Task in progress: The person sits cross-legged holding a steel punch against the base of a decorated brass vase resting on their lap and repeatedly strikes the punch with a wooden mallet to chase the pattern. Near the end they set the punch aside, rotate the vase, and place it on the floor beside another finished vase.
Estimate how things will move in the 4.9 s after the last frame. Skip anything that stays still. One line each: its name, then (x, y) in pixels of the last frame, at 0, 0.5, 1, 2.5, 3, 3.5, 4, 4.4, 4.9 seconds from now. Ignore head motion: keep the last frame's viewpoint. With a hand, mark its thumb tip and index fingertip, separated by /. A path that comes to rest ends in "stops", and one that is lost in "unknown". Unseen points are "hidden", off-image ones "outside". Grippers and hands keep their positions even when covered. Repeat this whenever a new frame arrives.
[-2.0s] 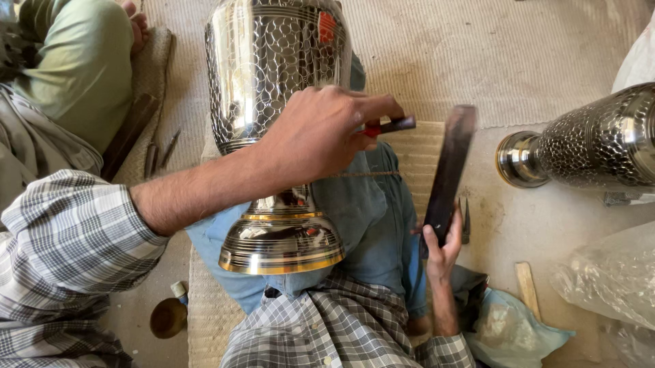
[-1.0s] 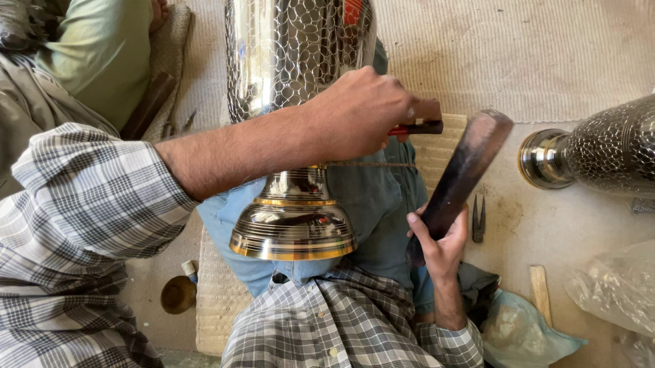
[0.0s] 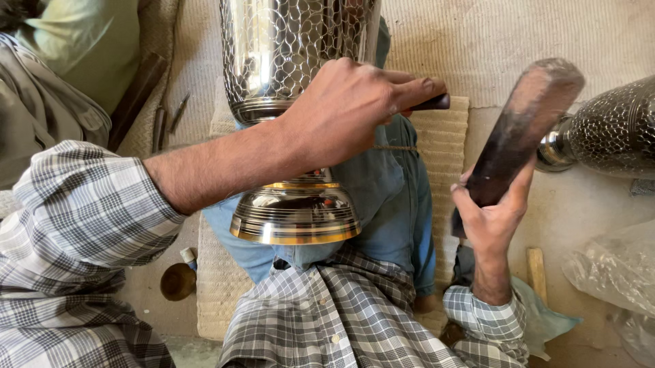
steel punch with red band: (426, 103) (420, 123) (418, 103) (419, 110) (408, 109) (412, 113) (405, 138) (409, 119) (410, 115)
dark wooden mallet: (515, 143) (484, 162) (460, 168) (496, 148) (503, 141) (531, 157) (467, 178) (518, 180) (497, 153)
left hand: (379, 103)/(446, 69) (401, 115)/(451, 100) (399, 104)/(437, 83) (384, 115)/(439, 85) (369, 107)/(421, 85) (371, 112)/(430, 86) (390, 134)/(438, 125) (365, 114)/(399, 101) (375, 117)/(434, 93)
right hand: (461, 181)/(529, 139) (445, 199)/(499, 164) (418, 209)/(473, 175) (454, 179)/(494, 145) (470, 178)/(524, 138) (463, 191)/(541, 156) (430, 200)/(471, 176) (443, 198)/(526, 178) (441, 185)/(506, 143)

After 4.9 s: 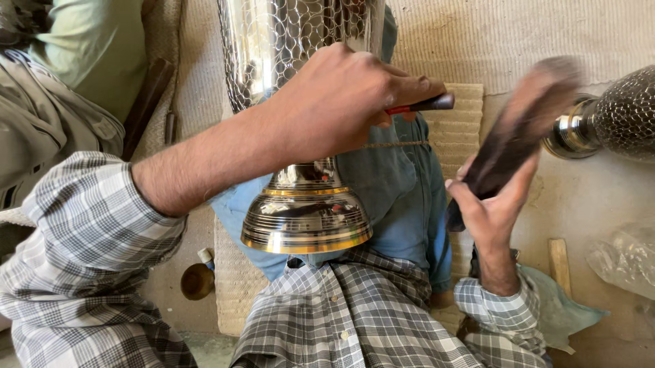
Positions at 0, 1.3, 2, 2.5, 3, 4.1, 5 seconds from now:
steel punch with red band: (420, 105) (415, 117) (416, 115) (406, 97) (409, 113) (397, 96) (407, 95)
dark wooden mallet: (514, 141) (500, 145) (478, 145) (557, 104) (487, 133) (486, 107) (508, 129)
left hand: (384, 109)/(445, 82) (382, 109)/(434, 97) (389, 129)/(448, 97) (369, 105)/(405, 72) (367, 113)/(427, 89) (374, 98)/(406, 64) (378, 118)/(432, 72)
right hand: (456, 176)/(524, 130) (462, 180)/(519, 143) (465, 182)/(504, 147) (491, 151)/(557, 103) (489, 162)/(546, 130) (496, 144)/(531, 107) (478, 177)/(535, 126)

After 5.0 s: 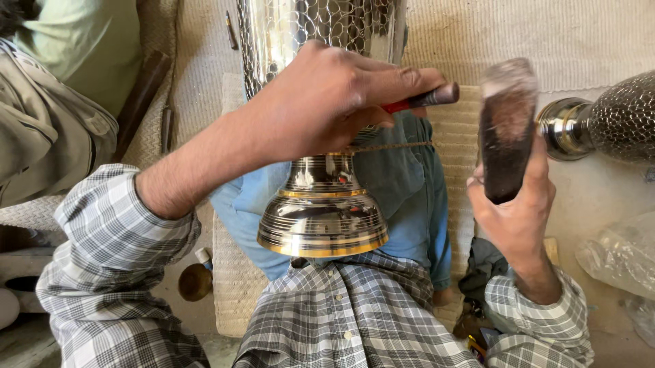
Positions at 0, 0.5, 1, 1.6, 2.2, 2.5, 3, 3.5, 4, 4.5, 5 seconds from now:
steel punch with red band: (418, 100) (419, 107) (367, 108) (416, 108) (408, 108) (389, 102) (408, 125) (414, 120) (392, 112) (388, 121) (412, 113)
dark wooden mallet: (508, 133) (576, 132) (479, 104) (506, 141) (508, 120) (576, 82) (544, 136) (607, 176) (513, 111) (600, 85) (606, 129)
left hand: (387, 122)/(446, 79) (383, 122)/(446, 86) (339, 113)/(375, 76) (399, 125)/(454, 84) (384, 127)/(427, 82) (351, 109)/(386, 81) (367, 129)/(418, 102) (392, 137)/(441, 98) (378, 123)/(403, 82) (354, 121)/(390, 92) (390, 130)/(434, 86)
right hand: (476, 179)/(535, 131) (496, 162)/(585, 117) (529, 148)/(562, 79) (495, 175)/(550, 133) (510, 157)/(575, 106) (540, 137)/(591, 62) (542, 170)/(586, 115) (541, 168)/(616, 126) (553, 146)/(579, 87) (563, 156)/(568, 122) (561, 168)/(628, 130)

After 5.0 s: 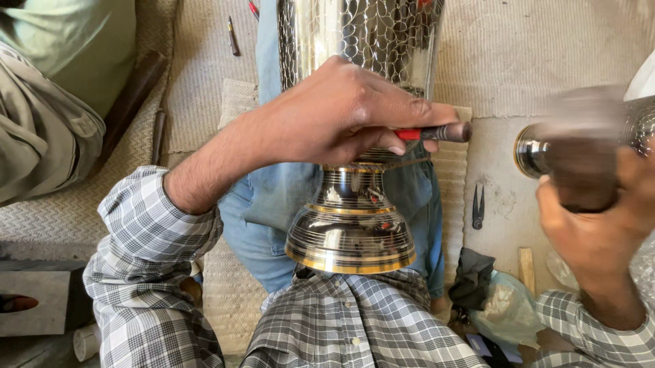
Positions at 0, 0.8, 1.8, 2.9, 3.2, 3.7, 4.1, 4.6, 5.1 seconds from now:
steel punch with red band: (430, 133) (397, 127) (431, 143) (419, 141) (416, 140) (423, 141) (393, 130) (398, 131) (402, 131)
dark wooden mallet: (583, 153) (588, 98) (633, 193) (515, 152) (584, 146) outside (581, 71) (526, 151) outside
left hand: (405, 148)/(454, 110) (361, 138)/(396, 105) (407, 156)/(451, 120) (378, 147)/(410, 126) (395, 147)/(427, 117) (390, 148)/(428, 114) (385, 140)/(397, 111) (376, 153)/(401, 125) (388, 144)/(412, 110)
right hand: (542, 186)/(605, 155) (562, 174)/(550, 150) (577, 187)/(607, 166) (610, 175)/(598, 128) (588, 188)/(625, 149) (600, 168)/(599, 153) (581, 140)/(598, 65) (617, 163)/(604, 98) (610, 175)/(625, 149)

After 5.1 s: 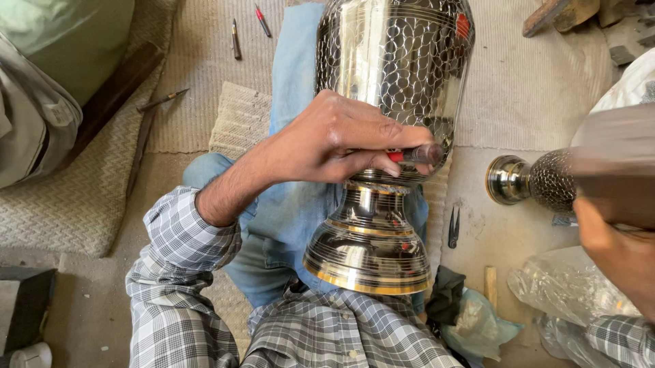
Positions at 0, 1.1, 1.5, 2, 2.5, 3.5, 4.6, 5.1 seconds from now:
engraved brass vase: (389, 107) (389, 107) (389, 107) (389, 107) (389, 107) (389, 107) (389, 107) (385, 122)
steel punch with red band: (411, 155) hidden hidden (401, 169) (385, 170) hidden (221, 199) (234, 180)
dark wooden mallet: (616, 169) (459, 166) (475, 178) (560, 168) (494, 172) (427, 157) (463, 263) (463, 263)
left hand: (393, 166)/(426, 138) (369, 167)/(353, 165) (364, 173)/(378, 166) (376, 175)/(414, 158) (363, 163)/(407, 155) (351, 180)/(324, 167) (237, 202)/(219, 183) (254, 191)/(238, 163)
right hand: (570, 207)/(586, 187) (555, 165)/(527, 118) (572, 201)/(525, 145) (579, 193)/(593, 173) (567, 197)/(569, 142) (528, 172)/(477, 122) (406, 239)/(402, 222) (392, 205)/(372, 193)

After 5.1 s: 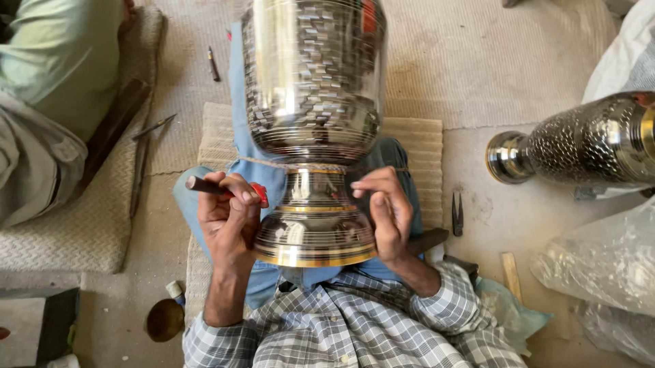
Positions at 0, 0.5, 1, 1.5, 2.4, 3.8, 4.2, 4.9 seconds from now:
engraved brass vase: (314, 107) (316, 109) (321, 89) stops
steel punch with red band: (223, 190) (240, 184) (239, 185) (384, 115) (406, 145) (404, 135) (410, 150) (410, 149)
dark wooden mallet: (422, 243) (422, 243) (422, 243) (412, 242) (502, 192) (470, 157) (500, 179) (520, 186)
left hand: (243, 199)/(225, 174) (257, 194)/(250, 170) (269, 201)/(258, 186) (381, 132)/(407, 95) (378, 136)/(432, 130) (363, 143)/(415, 108) (362, 144)/(422, 131) (381, 155)/(434, 133)
right hand: (377, 196)/(359, 188) (389, 209)/(370, 197) (385, 204)/(387, 190) (414, 240)/(418, 220) (426, 218)/(486, 196) (460, 187)/(491, 163) (460, 198)/(491, 169) (443, 206)/(531, 183)

